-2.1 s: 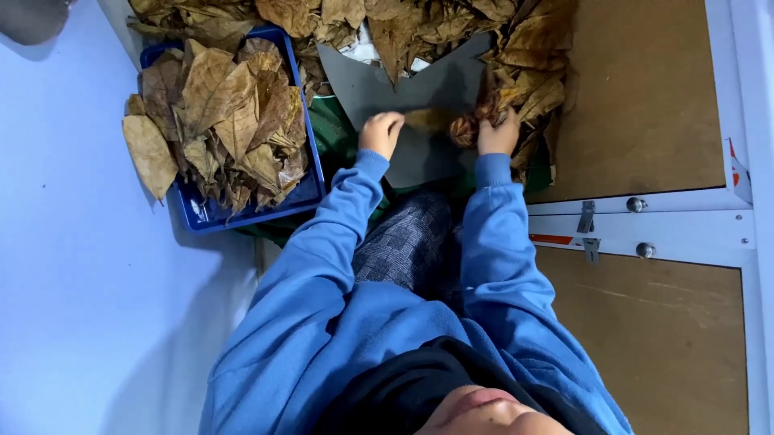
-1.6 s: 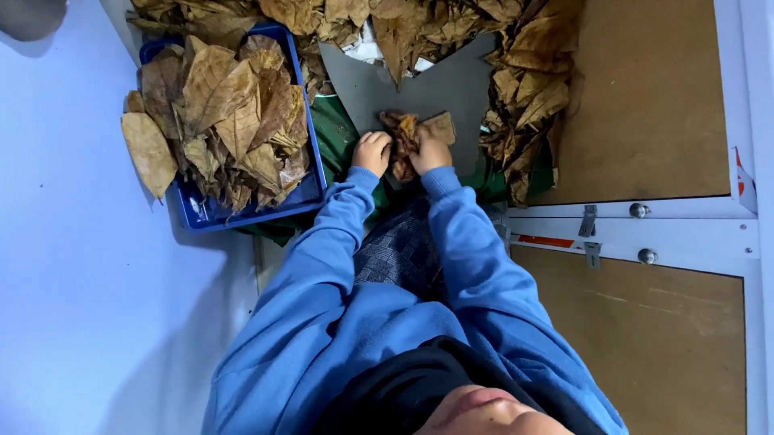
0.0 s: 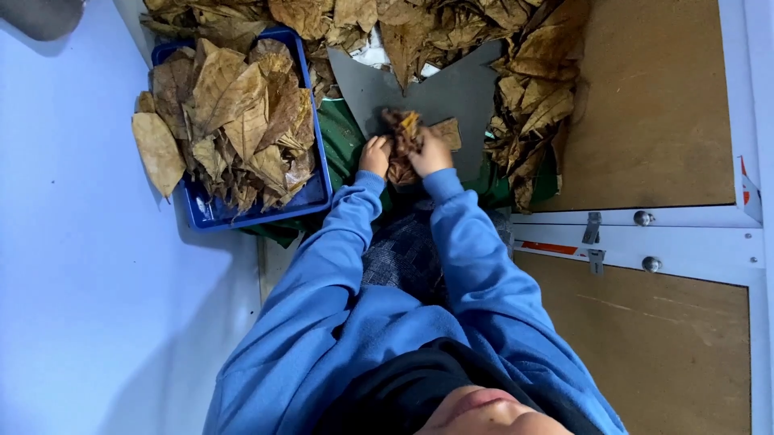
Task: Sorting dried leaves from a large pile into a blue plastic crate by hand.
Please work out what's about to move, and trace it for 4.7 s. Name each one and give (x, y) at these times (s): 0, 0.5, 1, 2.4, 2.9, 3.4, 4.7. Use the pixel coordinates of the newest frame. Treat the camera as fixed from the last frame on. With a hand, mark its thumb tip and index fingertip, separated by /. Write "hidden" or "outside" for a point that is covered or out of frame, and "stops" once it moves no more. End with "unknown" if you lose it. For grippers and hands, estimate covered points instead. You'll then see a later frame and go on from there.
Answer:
crumpled brown-orange cloth: (404, 140) (458, 135) (445, 144) (453, 152) (450, 150) (486, 132) (398, 137)
narrow tan dried leaf: (443, 134) (426, 141) (240, 71) (189, 112) stops
left hand: (385, 148)/(387, 134) (395, 146)/(400, 146) (227, 125)/(230, 122) unknown
right hand: (409, 152)/(421, 129) (462, 144)/(476, 136) (449, 149)/(464, 141) (455, 165)/(466, 154) (453, 162)/(465, 150) (482, 140)/(494, 134) (404, 148)/(417, 123)

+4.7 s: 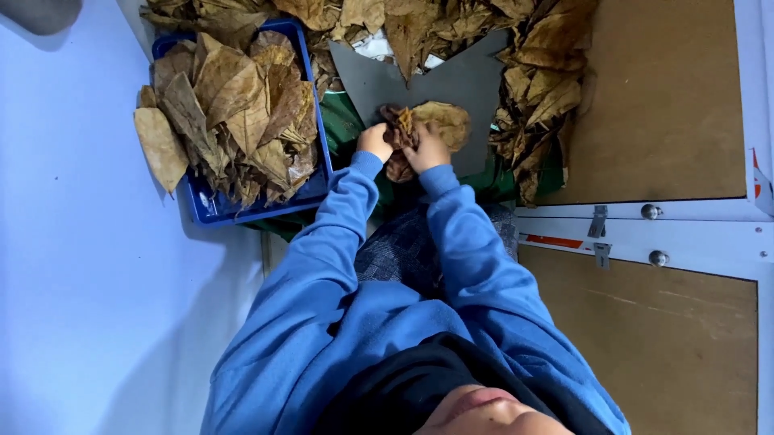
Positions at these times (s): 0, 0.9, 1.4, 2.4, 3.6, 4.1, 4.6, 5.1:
crumpled brown-orange cloth: (400, 137) (407, 140) (462, 121) (418, 130) (436, 132) (502, 124) (436, 133) (463, 134)
broad oval tan dried leaf: (438, 126) (439, 125) (427, 127) (442, 120) (428, 124) (442, 79) (431, 113) (432, 129)
left hand: (394, 136)/(391, 137) (391, 139)/(390, 134) (394, 139)/(392, 137) (393, 140)/(393, 137) (393, 140)/(391, 139) (402, 105)/(403, 102) (398, 143)/(403, 139) (398, 144)/(406, 141)
right hand: (406, 148)/(419, 122) (412, 147)/(423, 123) (461, 127)/(480, 115) (424, 137)/(439, 124) (438, 143)/(457, 131) (506, 125)/(521, 124) (436, 145)/(455, 130) (462, 144)/(480, 128)

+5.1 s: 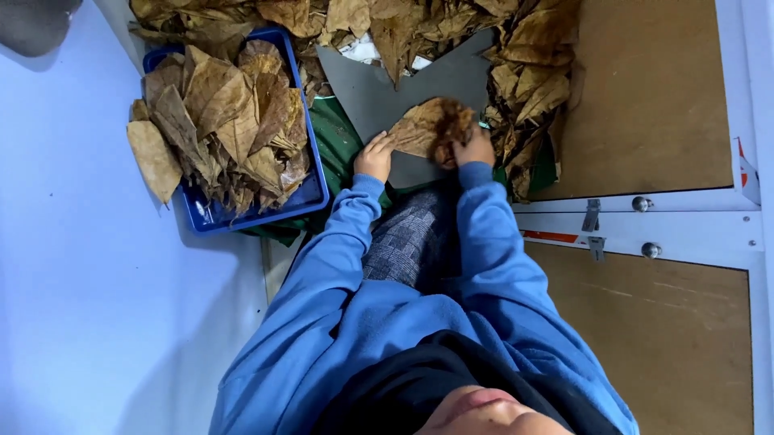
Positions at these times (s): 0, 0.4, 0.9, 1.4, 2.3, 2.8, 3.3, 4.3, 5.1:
crumpled brown-orange cloth: (455, 130) (408, 129) (455, 126) (402, 137) (411, 129) (432, 123) (439, 128) (476, 124) (425, 144)
broad oval tan dried leaf: (423, 127) (436, 117) (422, 126) (434, 120) (437, 117) (415, 126) (418, 123) (422, 122) (200, 92)
left hand: (390, 143)/(397, 140) (389, 143)/(393, 136) (392, 142)/(397, 137) (391, 143)/(395, 137) (391, 143)/(395, 141) (391, 141)/(396, 137) (391, 141)/(397, 137) (371, 130)/(375, 128) (203, 148)/(204, 142)
right hand: (454, 140)/(472, 124) (411, 138)/(423, 127) (456, 137)/(477, 120) (407, 142)/(421, 127) (417, 140)/(429, 133) (429, 127)/(449, 114) (435, 131)/(453, 115) (453, 127)/(468, 115) (424, 153)/(445, 132)

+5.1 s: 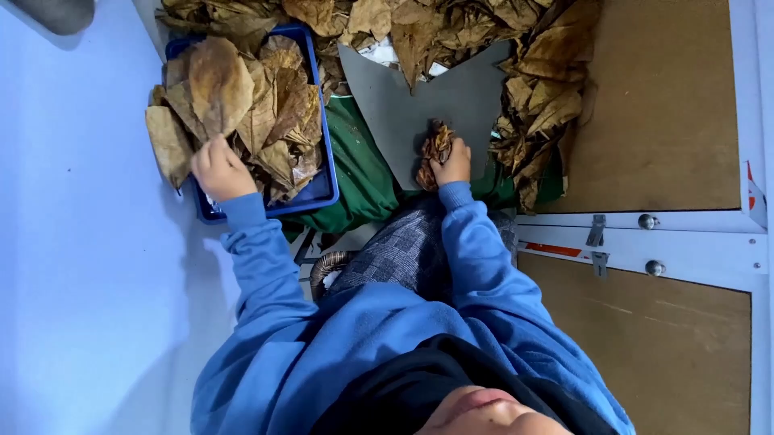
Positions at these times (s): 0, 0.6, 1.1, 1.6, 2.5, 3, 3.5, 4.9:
crumpled brown-orange cloth: (434, 151) (437, 150) (438, 151) (440, 152) (415, 144) (451, 141) (411, 147) (414, 133)
small brown dried leaf: hidden hidden hidden hidden hidden (420, 145) (437, 137) hidden
left hand: (220, 140)/(221, 134) (347, 33)/(345, 26) unknown
right hand: (432, 160)/(455, 141) (436, 162)/(452, 144) (434, 162)/(453, 147) (435, 164)/(455, 144) (417, 151)/(428, 134) (451, 147)/(467, 133) (413, 154)/(427, 135) (409, 137)/(426, 131)

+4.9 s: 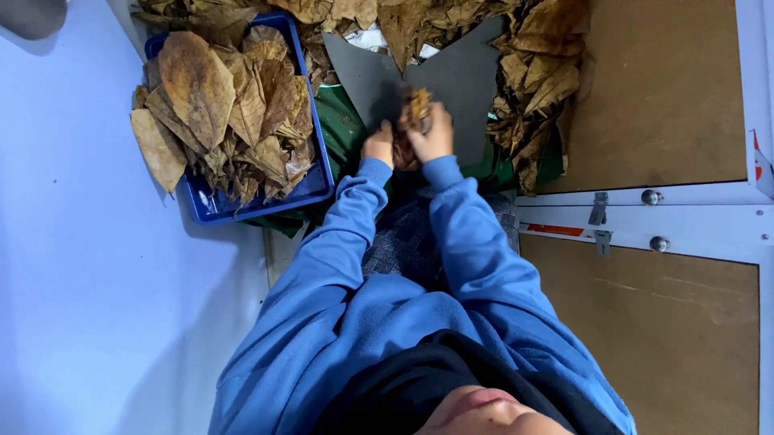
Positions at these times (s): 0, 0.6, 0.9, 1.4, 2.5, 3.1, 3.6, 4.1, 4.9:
crumpled brown-orange cloth: (412, 121) (472, 126) (491, 117) (416, 117) (426, 129) (409, 128) (453, 127) (408, 134) (456, 129)
small brown dried leaf: hidden (426, 124) (443, 65) hidden (410, 131) (442, 122) (424, 125) (440, 121) (244, 65)
left hand: (389, 131)/(385, 130) (395, 129)/(393, 131) (407, 108)/(408, 105) (395, 133)/(392, 129) (396, 132)/(396, 129) (395, 132)/(393, 129) (397, 132)/(396, 130) (395, 131)/(393, 129) (231, 120)/(233, 120)
right hand: (407, 125)/(424, 117) (470, 126)/(493, 115) (490, 115)/(516, 102) (411, 128)/(428, 116) (426, 139)/(442, 119) (406, 135)/(419, 116) (452, 135)/(469, 121) (411, 141)/(424, 121) (453, 132)/(486, 119)

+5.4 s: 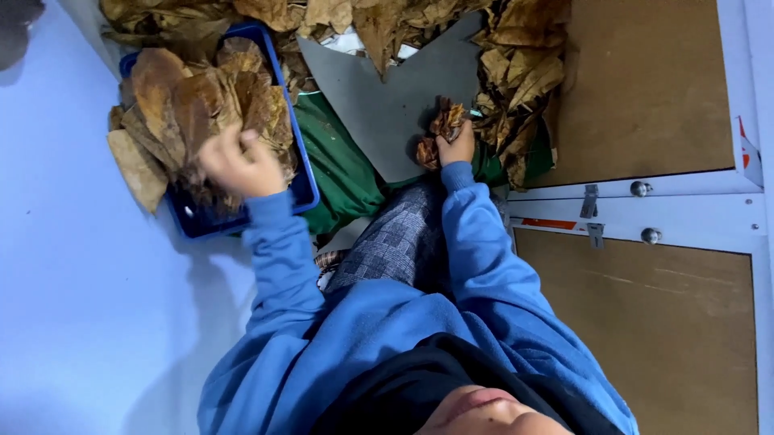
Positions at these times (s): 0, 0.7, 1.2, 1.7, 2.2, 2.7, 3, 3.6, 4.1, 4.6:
crumpled brown-orange cloth: (440, 128) (455, 139) (445, 134) (441, 138) (444, 137) (479, 125) (409, 122) (429, 114) (380, 129) (430, 100)
large brown dried leaf: (530, 22) (530, 22) (518, 16) (407, 35) (370, 38) (403, 111) (403, 107) (401, 121) (418, 112) (399, 120)
left hand: (248, 130)/(243, 126) (496, 49)/(504, 29) (476, 17)/(483, 2) (374, 64)/(362, 43) (335, 70)/(309, 52) (379, 130)/(368, 111) (380, 143)/(376, 129) (380, 144)/(377, 129) (378, 147)/(377, 135) (377, 141)/(377, 128)
right hand: (439, 132)/(460, 123) (439, 142)/(456, 125) (438, 148)/(457, 126) (439, 149)/(459, 129) (443, 147)/(463, 127) (481, 114)/(510, 110) (413, 130)/(423, 102) (438, 127)/(445, 102) (394, 142)/(391, 116) (426, 120)/(434, 98)

